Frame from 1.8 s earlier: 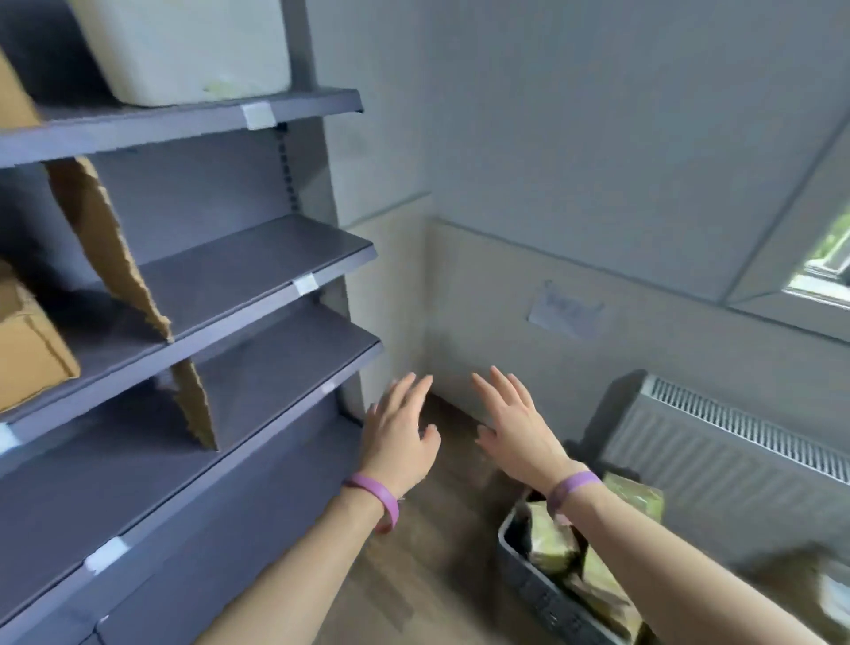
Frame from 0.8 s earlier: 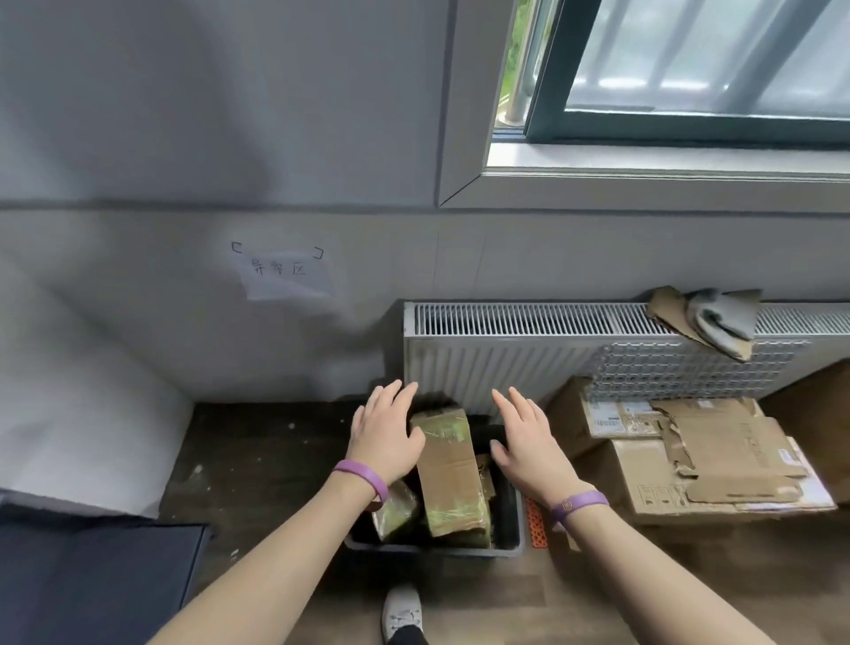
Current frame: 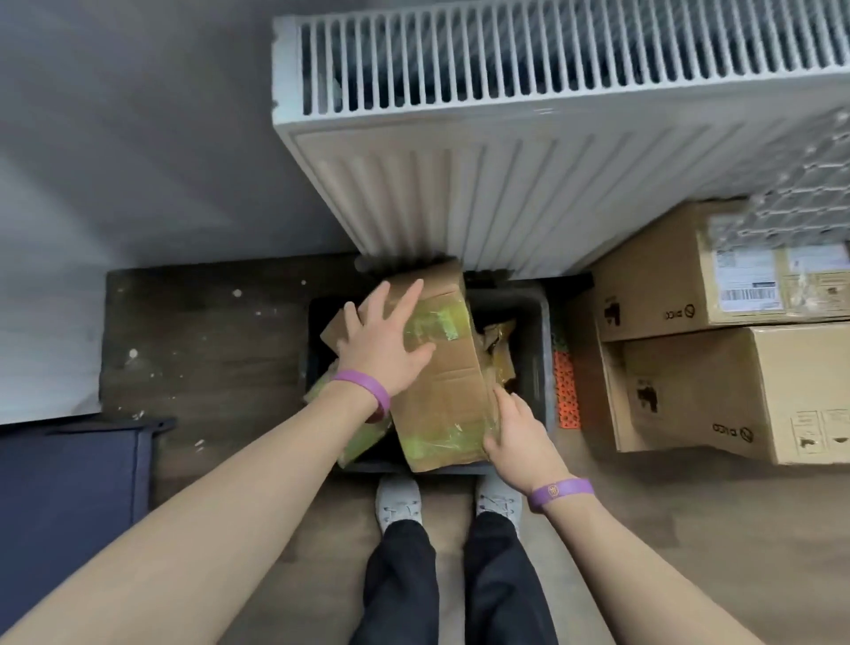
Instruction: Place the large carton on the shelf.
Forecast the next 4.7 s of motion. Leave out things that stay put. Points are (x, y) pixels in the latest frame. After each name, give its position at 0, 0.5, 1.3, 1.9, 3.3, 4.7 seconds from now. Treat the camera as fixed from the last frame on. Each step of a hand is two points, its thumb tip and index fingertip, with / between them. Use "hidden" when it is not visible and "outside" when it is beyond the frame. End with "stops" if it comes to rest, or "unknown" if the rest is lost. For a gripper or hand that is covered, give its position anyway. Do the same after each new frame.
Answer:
large carton with yellow tape: (432, 372) (425, 383) (401, 147) outside hidden hidden
left hand: (431, 342)/(418, 282) (450, 327)/(409, 306) unknown
right hand: (491, 432)/(496, 383) (485, 419)/(484, 422) (800, 253)/(776, 266) unknown

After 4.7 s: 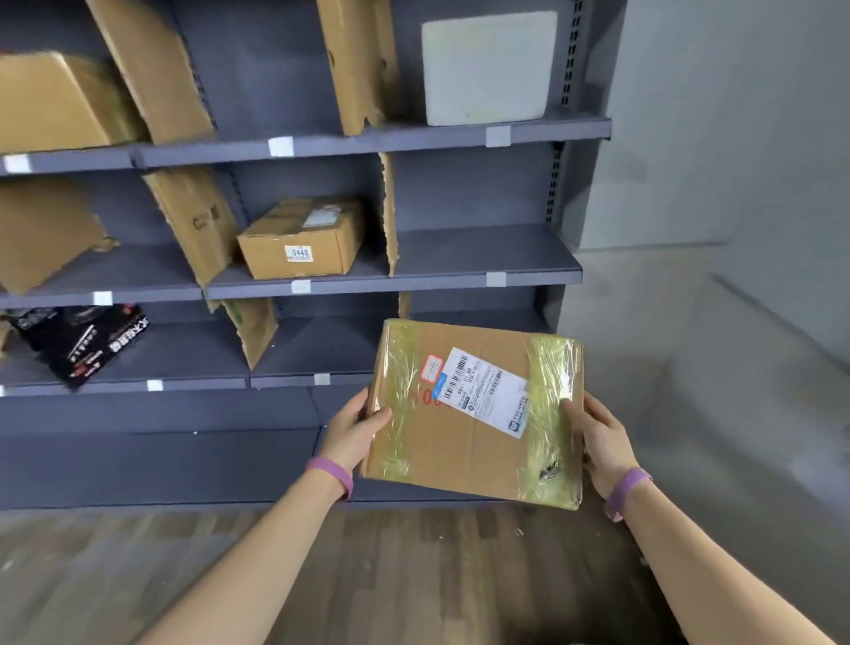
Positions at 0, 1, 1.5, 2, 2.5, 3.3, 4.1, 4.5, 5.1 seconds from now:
large carton with yellow tape: (474, 412) (238, 377) (138, 289) (17, 289) outside outside outside outside outside
left hand: (390, 411)/(394, 387) (148, 380)/(153, 356) (41, 297)/(45, 278) outside outside outside outside outside outside
right hand: (563, 399)/(564, 387) (324, 357)/(331, 345) (208, 259)/(224, 255) (91, 256)/(102, 249) outside outside outside outside outside

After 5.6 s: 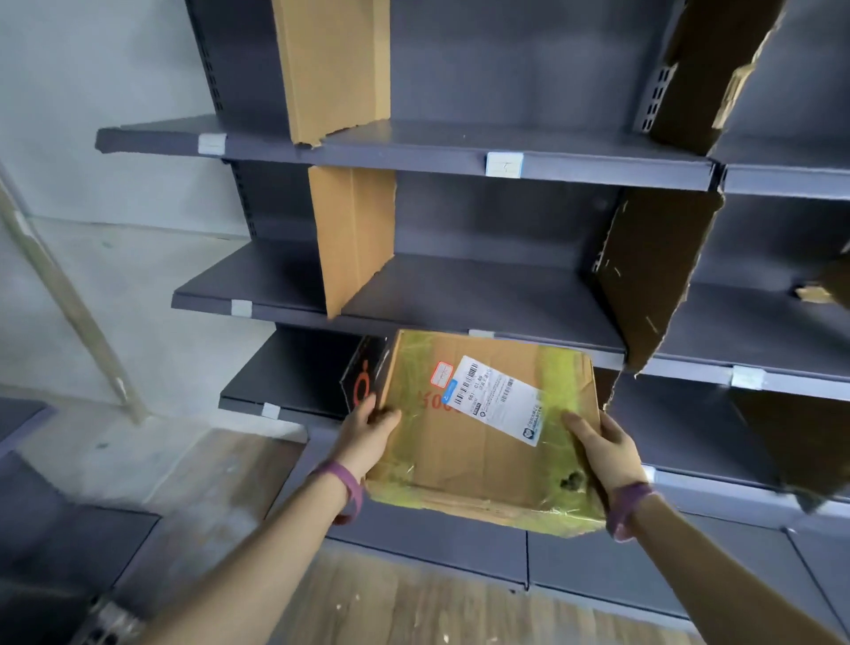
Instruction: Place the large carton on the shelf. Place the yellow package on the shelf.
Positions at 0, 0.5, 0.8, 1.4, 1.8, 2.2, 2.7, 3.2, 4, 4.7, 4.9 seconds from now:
large carton with yellow tape: (483, 430) (496, 460) (491, 455) (493, 333) (491, 292) (496, 304) (501, 299) (501, 297) (501, 297) hidden hidden
left hand: (400, 408)/(392, 395) (403, 432)/(405, 425) (399, 427)/(404, 419) (401, 304)/(403, 286) (427, 255)/(437, 236) (429, 239)/(416, 236) (447, 265)/(450, 240) (453, 273)/(454, 233) outside outside outside
right hand: (563, 412)/(567, 410) (557, 438)/(568, 435) (551, 433)/(559, 433) (567, 312)/(588, 298) (562, 262)/(575, 252) (566, 250)/(579, 249) (532, 280)/(535, 252) (529, 281)/(538, 242) outside unknown

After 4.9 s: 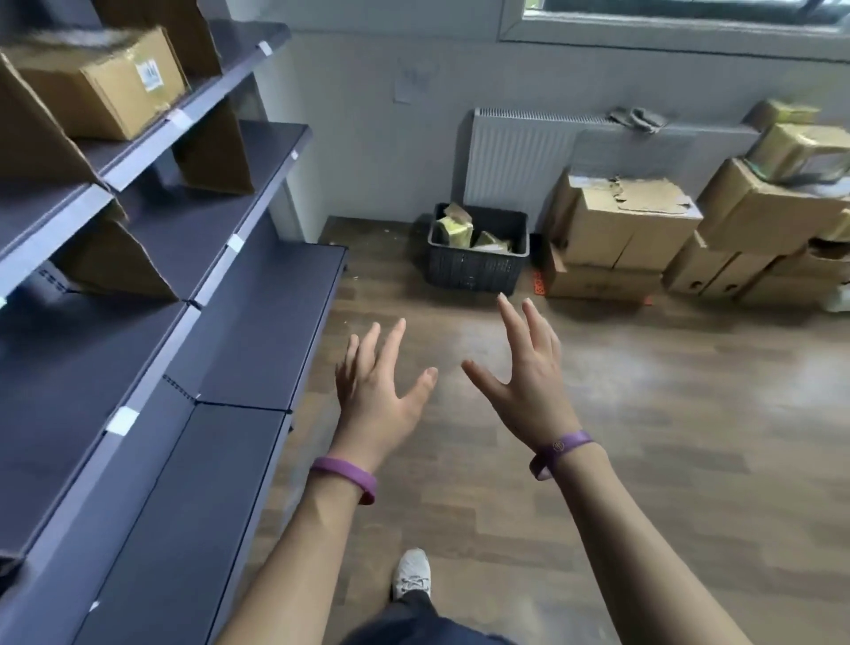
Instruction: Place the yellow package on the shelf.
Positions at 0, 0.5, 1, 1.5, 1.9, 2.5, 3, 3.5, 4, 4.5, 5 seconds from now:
yellow tape-wrapped package: (454, 233) (454, 233) (454, 233) (454, 233) (454, 233) (453, 229) (452, 261) (444, 220) (398, 144) (379, 115) (371, 91)
left hand: (431, 366)/(402, 315) (458, 226)/(442, 194) (478, 136)/(464, 114) (453, 101)/(443, 89) (441, 102)/(433, 97) (452, 182)/(445, 183) (458, 224)/(445, 221) (449, 168)/(432, 167) (412, 77)/(390, 102) (409, 63)/(388, 54) (395, 47)/(381, 34)
right hand: (465, 358)/(500, 296) (482, 223)/(514, 191) (492, 132)/(510, 106) (470, 107)/(486, 90) (460, 105)/(473, 94) (457, 187)/(457, 181) (464, 224)/(460, 219) (457, 168)/(454, 169) (427, 103)/(422, 96) (410, 62)/(404, 62) (404, 57)/(401, 48)

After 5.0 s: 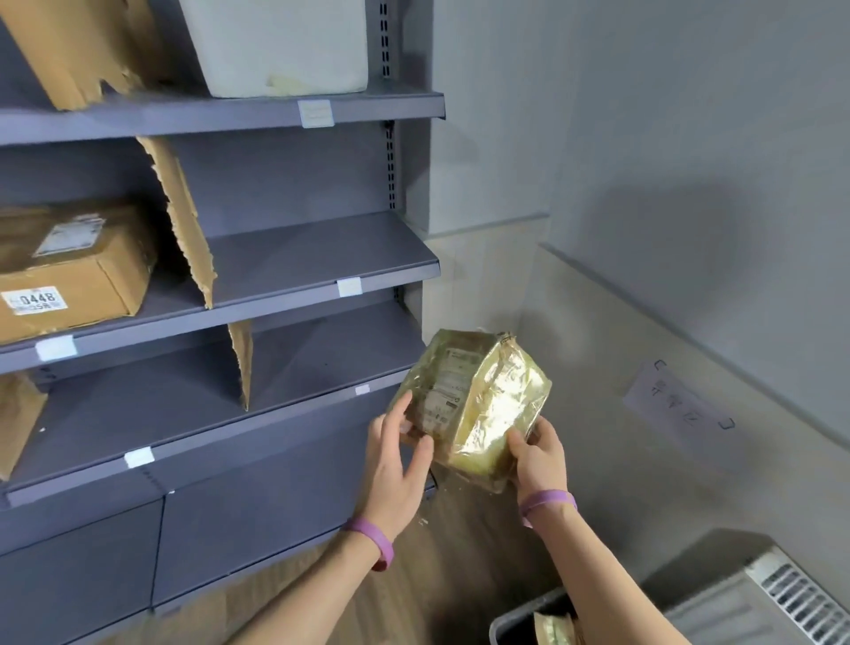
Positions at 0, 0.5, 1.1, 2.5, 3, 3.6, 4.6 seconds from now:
yellow tape-wrapped package: (474, 406) (451, 410) (389, 449) (195, 469) (80, 477) (79, 509) (123, 526)
left hand: (429, 434)/(416, 394) (399, 437)/(405, 430) (338, 426)/(314, 379) (121, 505)/(135, 490) outside outside (49, 545)/(74, 531)
right hand: (510, 430)/(512, 415) (510, 414)/(496, 408) (417, 448)/(416, 411) (197, 471)/(220, 430) (83, 469)/(99, 441) (81, 496)/(83, 483) (137, 524)/(144, 517)

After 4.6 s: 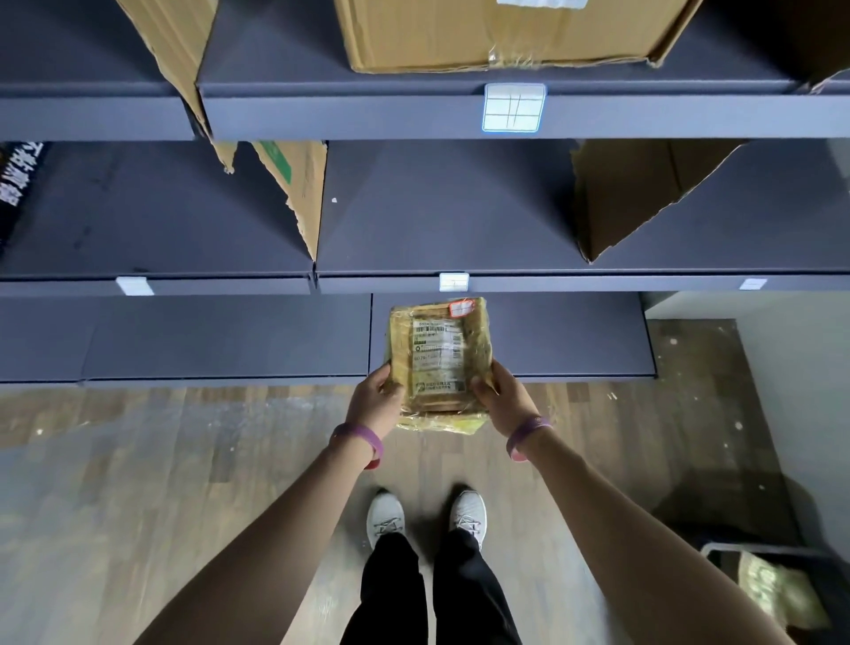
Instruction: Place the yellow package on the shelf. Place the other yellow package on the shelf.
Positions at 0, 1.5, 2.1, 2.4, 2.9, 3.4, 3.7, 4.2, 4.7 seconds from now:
yellow tape-wrapped package: (440, 363) (451, 222) (453, 213) (458, 205) (458, 205) hidden hidden hidden hidden
left hand: (397, 379)/(412, 365) (411, 237)/(395, 190) (421, 267)/(428, 219) (437, 260)/(441, 212) (827, 529)/outside outside outside outside outside
right hand: (472, 379)/(468, 366) (484, 228)/(507, 180) (500, 262)/(488, 208) (521, 267)/(511, 208) outside outside outside outside outside

